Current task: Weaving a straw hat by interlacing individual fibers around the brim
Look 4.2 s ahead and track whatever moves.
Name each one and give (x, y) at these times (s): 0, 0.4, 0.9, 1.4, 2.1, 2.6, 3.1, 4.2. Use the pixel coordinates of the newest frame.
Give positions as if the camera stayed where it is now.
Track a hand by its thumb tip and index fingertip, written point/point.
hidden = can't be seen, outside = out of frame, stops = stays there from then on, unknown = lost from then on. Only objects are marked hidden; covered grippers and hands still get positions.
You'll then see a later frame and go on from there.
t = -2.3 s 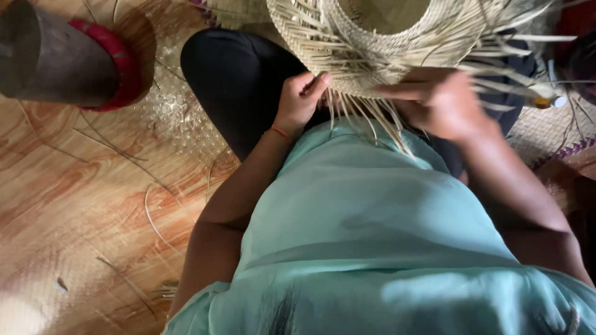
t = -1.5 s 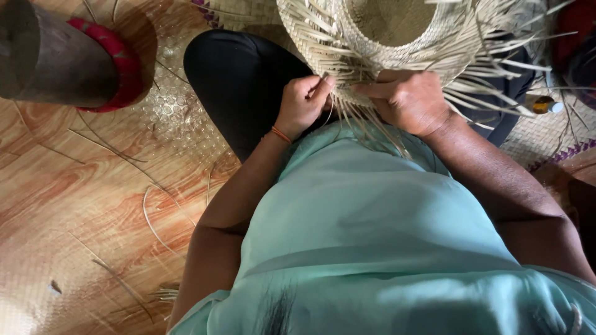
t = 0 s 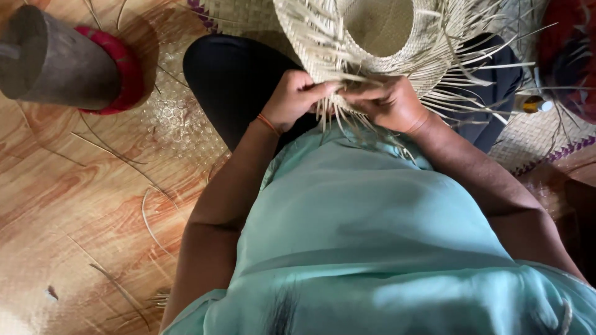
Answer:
woven straw hat: (377, 42) (380, 40) (375, 44) (379, 41) (379, 35) (386, 14) (387, 13) (379, 17)
small metal weaving tool: hidden hidden hidden hidden hidden (384, 78) (388, 74) (352, 73)
left hand: (336, 84)/(312, 102) (329, 66)/(335, 73) (330, 74)/(329, 85) (331, 78)/(316, 87) (332, 71)/(328, 85) (323, 64)/(325, 51) (343, 76)/(345, 70) (341, 80)/(336, 83)
right hand: (351, 101)/(343, 96) (354, 100)/(345, 84) (363, 94)/(349, 82) (352, 113)/(343, 92) (356, 96)/(347, 86) (363, 80)/(360, 75) (365, 78)/(364, 70) (365, 86)/(365, 73)

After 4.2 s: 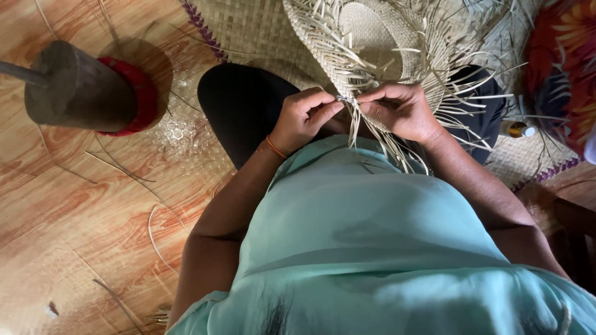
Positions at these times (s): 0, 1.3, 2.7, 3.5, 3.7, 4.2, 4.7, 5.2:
woven straw hat: (372, 51) (376, 59) (370, 65) (372, 68) (369, 67) (370, 61) (362, 58) (376, 39)
left hand: (340, 104)/(336, 107) (340, 107)/(332, 125) (325, 97)/(309, 123) (329, 97)/(317, 112) (327, 90)/(319, 108) (331, 91)/(318, 112) (331, 112)/(310, 130) (334, 95)/(342, 91)
right hand: (362, 110)/(362, 99) (364, 113)/(351, 110) (367, 118)/(349, 121) (353, 115)/(343, 110) (357, 121)/(338, 113) (351, 116)/(341, 112) (337, 130)/(335, 126) (354, 104)/(352, 99)

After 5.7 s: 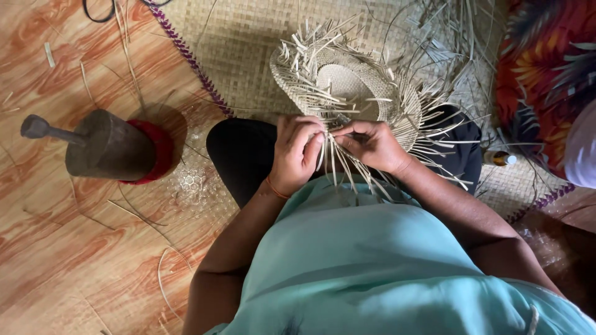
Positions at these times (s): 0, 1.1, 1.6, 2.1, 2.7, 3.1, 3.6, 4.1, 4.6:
woven straw hat: (346, 93) (350, 96) (350, 99) (344, 100) (341, 103) (346, 102) (346, 107) (350, 120) (347, 121)
small metal weaving tool: hidden hidden (332, 135) (330, 141) (341, 133) hidden hidden hidden (347, 139)
left hand: (324, 133)/(324, 132) (313, 145)/(312, 137) (325, 163)/(320, 155) (318, 148)/(318, 149) (324, 148)/(318, 138) (318, 159)/(305, 166) (314, 169)/(308, 184) (315, 164)/(308, 179) (309, 153)/(313, 162)
right hand: (340, 143)/(337, 138) (345, 133)/(340, 129) (342, 141)/(338, 137) (344, 150)/(340, 144) (341, 156)/(337, 152) (339, 164)/(334, 161) (340, 167)/(328, 166) (365, 162)/(341, 164) (360, 150)/(355, 140)

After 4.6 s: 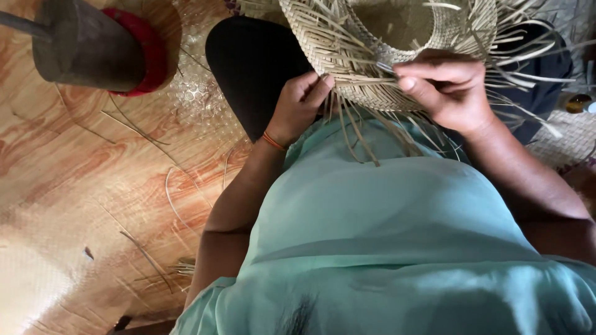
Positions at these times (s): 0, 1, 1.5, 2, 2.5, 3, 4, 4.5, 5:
woven straw hat: (389, 39) (391, 41) (391, 40) (396, 38) (390, 39) (396, 42) (409, 35) stops
small metal weaving tool: (386, 68) (352, 87) (364, 85) hidden hidden hidden hidden (369, 70) (375, 65)
left hand: (330, 83)/(334, 95) (345, 83)/(322, 109) (348, 74)/(332, 93) (343, 74)/(343, 91) (339, 65)/(345, 81) (346, 79)/(333, 98) (344, 81)/(353, 69) (355, 97)/(353, 93) (358, 91)/(360, 81)
right hand: (401, 85)/(398, 71) (383, 98)/(365, 98) (374, 96)/(369, 90) (378, 98)/(364, 88) (385, 104)/(363, 86) (379, 100)/(365, 92) (383, 84)/(383, 76) (384, 82)/(383, 76) (389, 82)/(390, 71)

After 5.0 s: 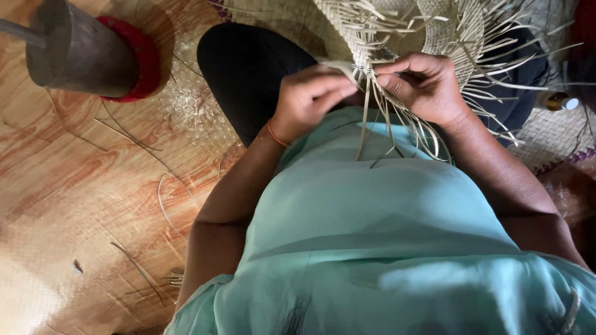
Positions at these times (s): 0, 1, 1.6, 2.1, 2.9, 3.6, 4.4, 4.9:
woven straw hat: (399, 35) (392, 36) (393, 37) (390, 40) (387, 41) stops
small metal weaving tool: (367, 67) (364, 70) (364, 71) hidden hidden (386, 65) (354, 89) (351, 88)
left hand: (352, 91)/(353, 81) (355, 86)/(349, 92) (353, 86)/(346, 93) (347, 74)/(336, 98) (350, 99)/(339, 115) (336, 82)/(338, 101) (332, 78)/(334, 94) (340, 87)/(341, 93)
right hand: (380, 82)/(380, 73) (378, 88)/(376, 78) (379, 89)/(377, 80) (372, 97)/(369, 89) (386, 100)/(370, 94) (412, 89)/(407, 87) (385, 95)/(364, 88) (377, 100)/(360, 92)

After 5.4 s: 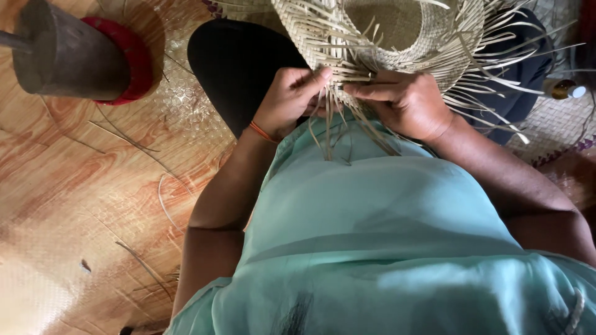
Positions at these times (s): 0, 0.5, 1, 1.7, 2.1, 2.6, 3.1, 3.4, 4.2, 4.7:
woven straw hat: (382, 39) (384, 40) (389, 32) (388, 11) (383, 13) (380, 17) (380, 22) (379, 23) (379, 27) (376, 28)
left hand: (328, 73)/(310, 102) (334, 73)/(335, 91) (342, 74)/(323, 97) (341, 108)/(340, 101) (339, 77)/(339, 74) (339, 74)/(343, 67) (345, 87)/(345, 64) (340, 93)/(343, 77) (347, 94)/(328, 87) (358, 83)/(352, 88)
right hand: (371, 93)/(349, 89) (366, 95)/(350, 88) (359, 91)/(357, 87) (370, 76)/(371, 68) (371, 79)/(370, 72) (367, 87)/(365, 81) (368, 90)/(366, 85) (368, 93)/(365, 88) (365, 97)/(364, 93) (366, 97)/(360, 94)

